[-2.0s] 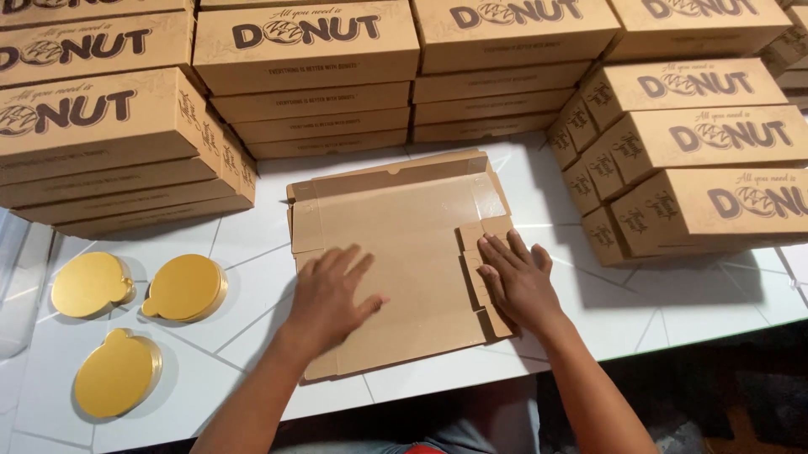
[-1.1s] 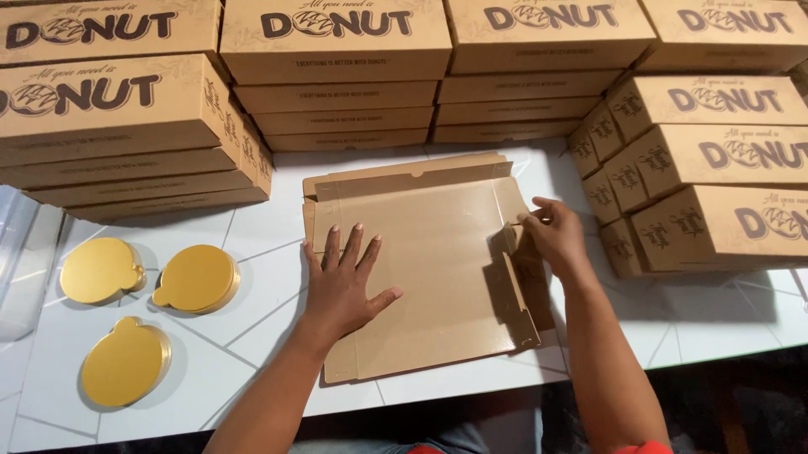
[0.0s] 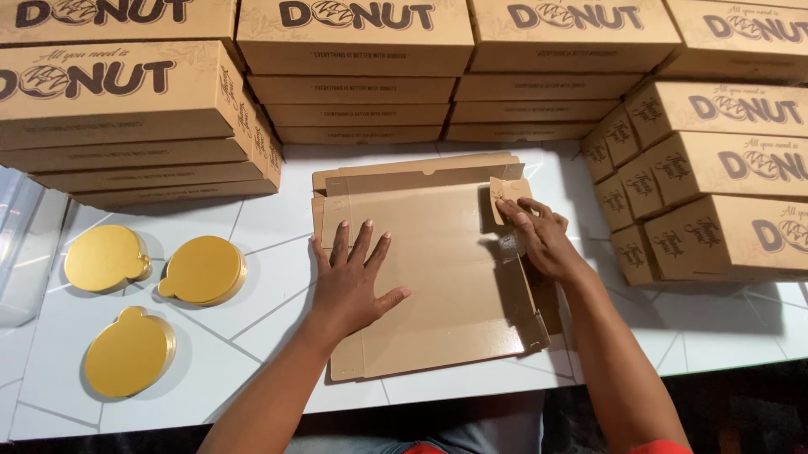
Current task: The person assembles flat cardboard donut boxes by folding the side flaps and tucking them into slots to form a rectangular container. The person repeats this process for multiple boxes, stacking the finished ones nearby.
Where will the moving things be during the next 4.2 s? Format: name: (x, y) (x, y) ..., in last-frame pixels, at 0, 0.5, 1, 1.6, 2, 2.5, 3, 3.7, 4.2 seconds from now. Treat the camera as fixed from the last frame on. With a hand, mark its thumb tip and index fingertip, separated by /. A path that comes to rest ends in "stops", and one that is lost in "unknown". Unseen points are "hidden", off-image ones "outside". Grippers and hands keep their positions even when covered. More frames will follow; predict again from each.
right hand: (517, 211)/(496, 200) (490, 210)/(489, 189) (492, 215)/(490, 192) (494, 212)/(492, 189) (498, 227)/(496, 204) (503, 231)/(498, 209) (500, 220)/(494, 197) (499, 224)/(497, 201) (502, 233)/(497, 209)

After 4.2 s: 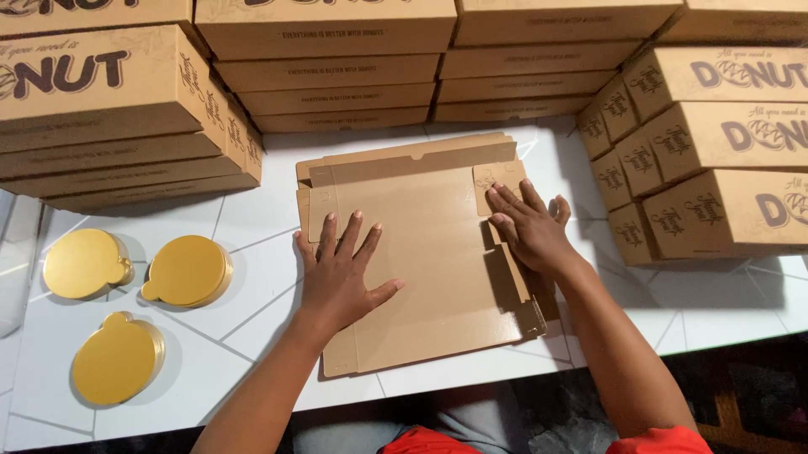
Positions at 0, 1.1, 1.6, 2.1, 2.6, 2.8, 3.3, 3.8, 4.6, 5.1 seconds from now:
right hand: (496, 216)/(491, 191) (492, 157)/(508, 152) (489, 177)/(485, 151) (482, 175)/(473, 155) (476, 174)/(475, 154) (485, 194)/(478, 171) (487, 193)/(478, 170) (484, 192)/(476, 166) (491, 176)/(494, 150) (466, 179)/(467, 155)

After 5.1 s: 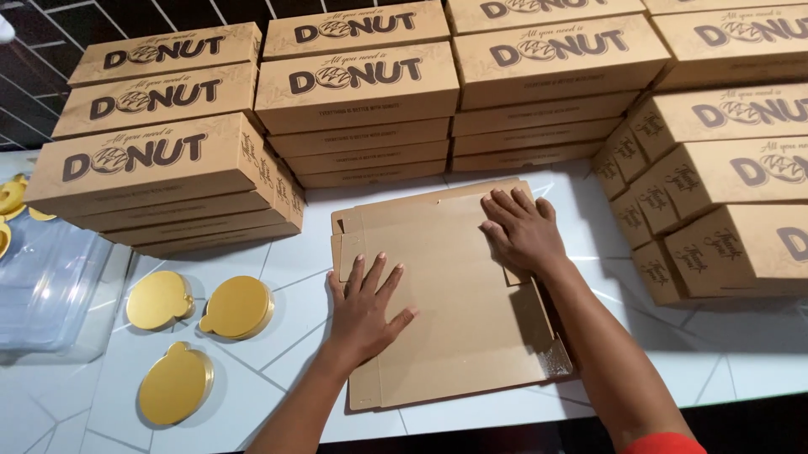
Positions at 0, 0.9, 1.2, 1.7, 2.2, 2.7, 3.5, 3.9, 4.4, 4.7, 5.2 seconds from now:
left hand: (414, 306)/(400, 270) (357, 221)/(353, 221) (384, 228)/(371, 221) (383, 233)/(371, 216) (383, 234)/(370, 215) (385, 235)/(371, 223) (352, 279)/(335, 275) (371, 271)/(338, 256) (373, 263)/(336, 244) (368, 266)/(346, 229) (376, 256)/(377, 236)

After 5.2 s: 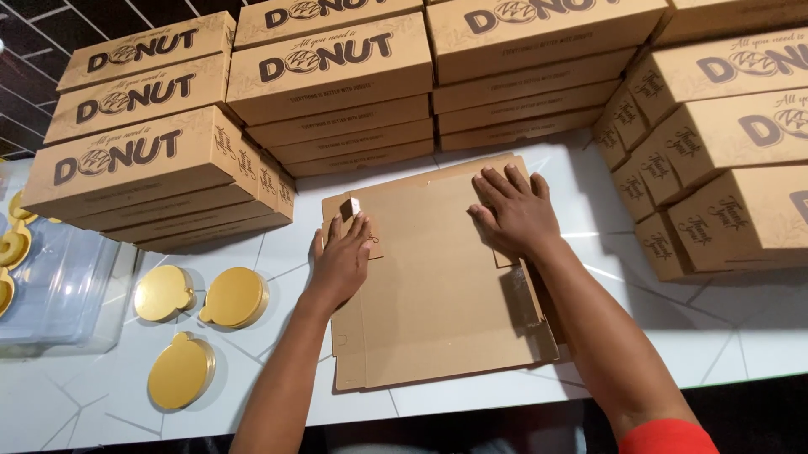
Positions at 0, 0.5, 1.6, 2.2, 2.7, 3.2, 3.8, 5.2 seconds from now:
left hand: (367, 243)/(368, 222) (364, 236)/(364, 218) (367, 236)/(365, 218) (369, 241)/(369, 222) (368, 235)/(368, 217) (367, 234)/(366, 215) (375, 258)/(373, 238) (366, 288)/(327, 277)

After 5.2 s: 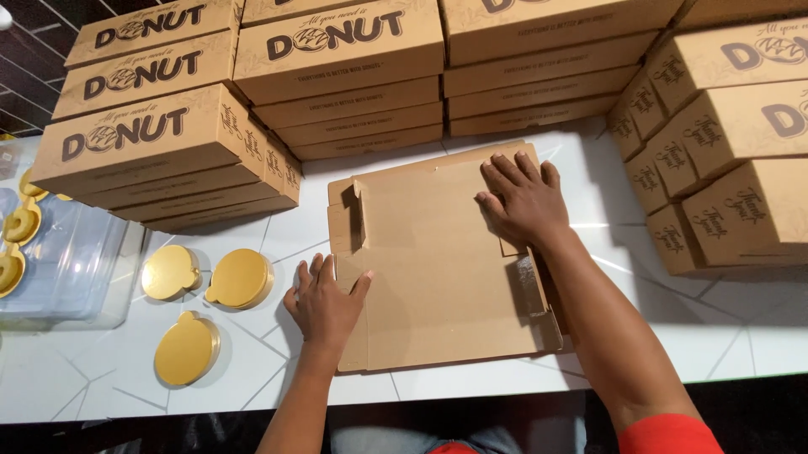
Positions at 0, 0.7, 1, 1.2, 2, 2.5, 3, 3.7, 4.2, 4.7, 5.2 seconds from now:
left hand: (370, 272)/(331, 260) (365, 281)/(346, 250) (391, 279)/(376, 254) (384, 282)/(376, 257) (383, 270)/(379, 249) (380, 276)/(375, 255) (381, 282)/(378, 262) (378, 267)/(373, 246) (382, 272)/(378, 251) (364, 311)/(346, 280) (385, 287)/(374, 260)

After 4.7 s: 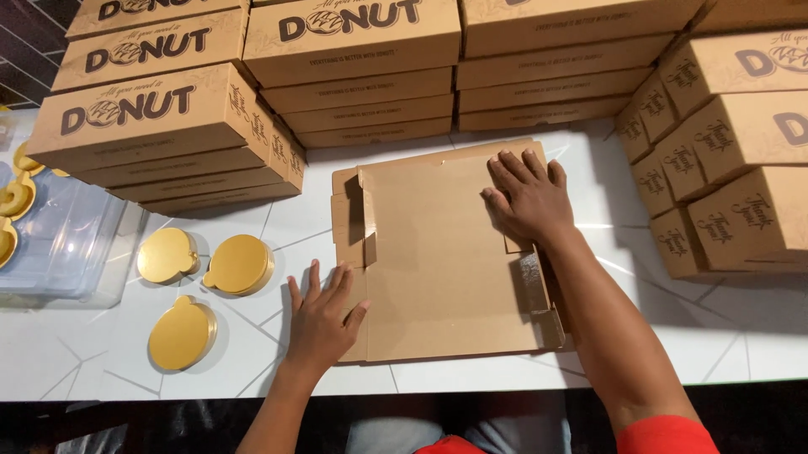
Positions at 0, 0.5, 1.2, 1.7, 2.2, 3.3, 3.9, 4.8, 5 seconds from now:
left hand: (368, 302)/(351, 270) (390, 278)/(379, 251) (412, 277)/(387, 246) (415, 272)/(386, 241) (415, 287)/(385, 251) (414, 273)/(385, 239) (365, 315)/(326, 279) (352, 317)/(335, 292) (360, 314)/(339, 286)

